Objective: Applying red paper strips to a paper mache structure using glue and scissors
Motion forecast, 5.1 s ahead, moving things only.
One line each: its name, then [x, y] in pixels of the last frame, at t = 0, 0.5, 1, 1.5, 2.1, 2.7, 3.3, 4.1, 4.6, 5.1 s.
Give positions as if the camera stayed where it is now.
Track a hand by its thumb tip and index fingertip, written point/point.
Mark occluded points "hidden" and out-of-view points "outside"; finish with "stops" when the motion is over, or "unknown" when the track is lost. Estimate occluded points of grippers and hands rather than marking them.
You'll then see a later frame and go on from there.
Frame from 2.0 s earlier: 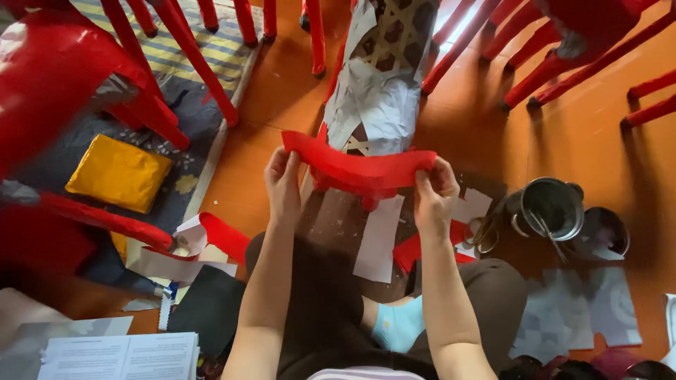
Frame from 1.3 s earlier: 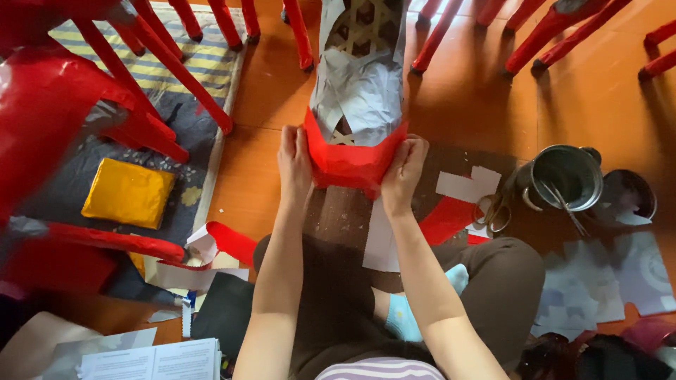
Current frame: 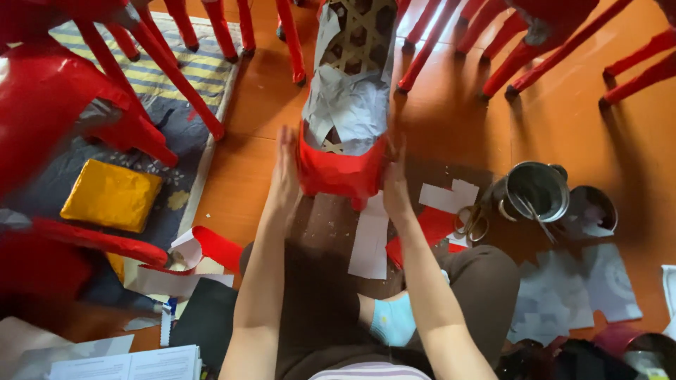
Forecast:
red paper strip: [340, 166] [342, 168] [342, 168] [342, 168] [342, 168] [328, 161] [321, 163] [323, 167] [334, 171] [336, 191]
partly papered bamboo horse frame: [349, 95] [349, 95] [349, 95] [349, 95] [349, 95] [343, 86] [334, 95] [334, 99] [343, 111] [343, 131]
left hand: [286, 151]/[291, 127] [266, 191]/[275, 146] [145, 240]/[174, 206] [186, 230]/[221, 198] [329, 70]/[286, 29] [358, 52]/[300, 5] [348, 54]/[299, 7] [340, 60]/[301, 20] [349, 64]/[315, 43] [287, 116]/[261, 97]
right hand: [388, 155]/[397, 131] [451, 225]/[446, 221] [417, 233]/[413, 229] [410, 239]/[408, 235] [411, 88]/[408, 71] [354, 33]/[375, 29] [356, 47]/[381, 36] [353, 53]/[381, 36] [380, 83]/[393, 59] [368, 221]/[381, 196]

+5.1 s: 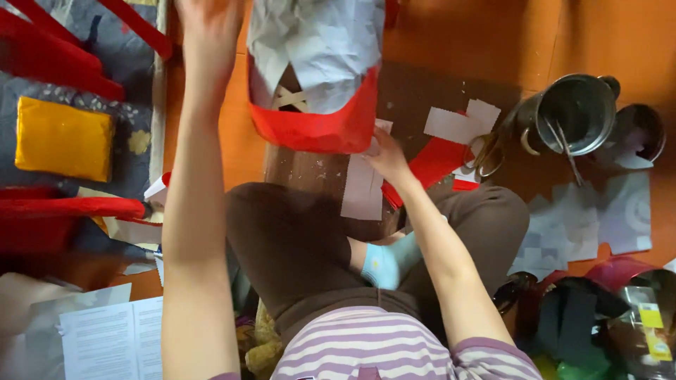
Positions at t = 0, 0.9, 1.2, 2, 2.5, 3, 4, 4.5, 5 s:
red paper strip: [314, 128] [308, 129] [322, 123] [345, 125] [334, 100] [316, 110] stops
partly papered bamboo horse frame: [317, 42] [325, 21] [338, 9] [355, 12] outside outside stops
left hand: [230, 25]/outside [369, 132]/[358, 123] [379, 129]/[369, 124] [332, 137]/[316, 124] [317, 123]/[296, 97] [304, 125]/[278, 109] [366, 199]/[360, 183] [363, 208]/[359, 183] [363, 202]/[357, 185]
right hand: [358, 157]/[373, 125] [390, 109]/[424, 93] [398, 105]/[429, 84] [364, 116]/[411, 85] [353, 117]/[384, 83] [377, 189]/[383, 170] [369, 251]/[360, 231] [369, 228]/[363, 207] [368, 239]/[362, 217]

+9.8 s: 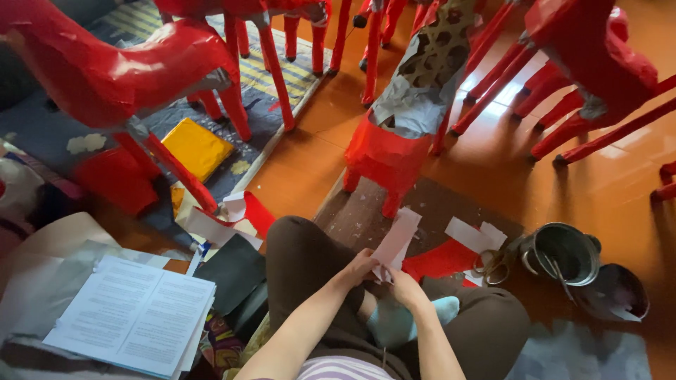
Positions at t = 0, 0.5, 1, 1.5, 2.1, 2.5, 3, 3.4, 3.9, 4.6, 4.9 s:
red paper strip: [393, 242] [392, 249] [408, 258] [425, 260] [397, 248] [397, 256] [403, 252] [404, 253] [405, 255] [409, 242] [417, 246]
thin glue brush: [560, 280] [560, 280] [560, 280] [560, 280] [559, 277] [551, 268] [543, 258] [542, 256] [520, 245] [432, 226] [411, 279]
left hand: [384, 262]/[381, 252] [380, 264]/[383, 251] [391, 274]/[396, 255] [388, 276]/[393, 261] [380, 267]/[381, 259] [384, 266]/[380, 259] [397, 269]/[393, 260] [394, 266]/[393, 257] [398, 262]/[395, 254] [405, 265]/[403, 264] [403, 259]/[395, 262]
right hand: [388, 287]/[382, 265] [392, 269]/[395, 268] [422, 246]/[418, 244] [475, 255]/[481, 243] [559, 285]/[580, 295] unknown

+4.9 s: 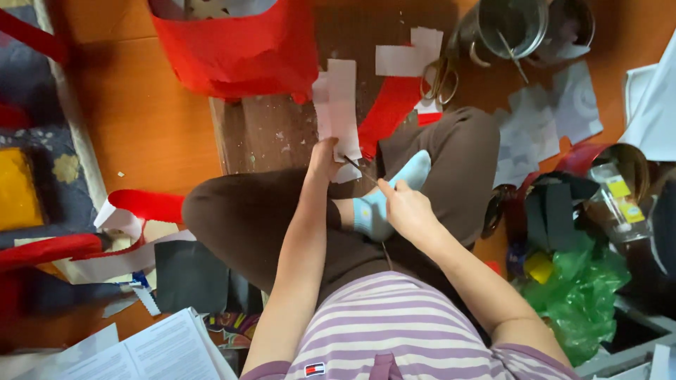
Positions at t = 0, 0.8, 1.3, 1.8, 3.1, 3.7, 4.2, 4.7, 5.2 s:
red paper strip: [343, 109] [338, 127] [341, 130] [347, 130] [378, 174] [229, 23] outside outside outside
thin glue brush: [361, 170] [351, 104] [358, 105] [505, 46] stops
left hand: [338, 137]/[331, 139] [339, 150]/[339, 148] [344, 151]/[341, 150] [350, 152]/[347, 148] [351, 185]/[355, 184] [44, 26]/[103, 61] outside/[81, 9] outside/[117, 6] outside/[131, 2]
right hand: [395, 196]/[383, 182] [368, 144]/[363, 129] [373, 144]/[365, 128] [499, 72]/[497, 61] [371, 160]/[368, 149] outside/[356, 24] outside/[344, 28] outside/[335, 34] outside/[312, 24]

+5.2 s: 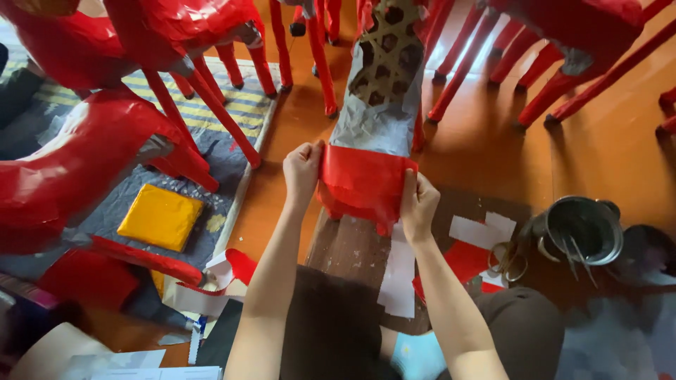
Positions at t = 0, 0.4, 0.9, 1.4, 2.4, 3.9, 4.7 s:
left hand: [318, 142]/[318, 162] [326, 138]/[323, 153] [325, 141]/[328, 146] [309, 159]/[307, 150] [290, 201]/[285, 186] [282, 228]/[268, 215] [369, 274]/[366, 268]
right hand: [411, 170]/[405, 196] [408, 163]/[401, 186] [405, 155]/[400, 149] [421, 177]/[425, 163] [411, 244]/[420, 230] [416, 298]/[414, 300] [378, 288]/[384, 280]

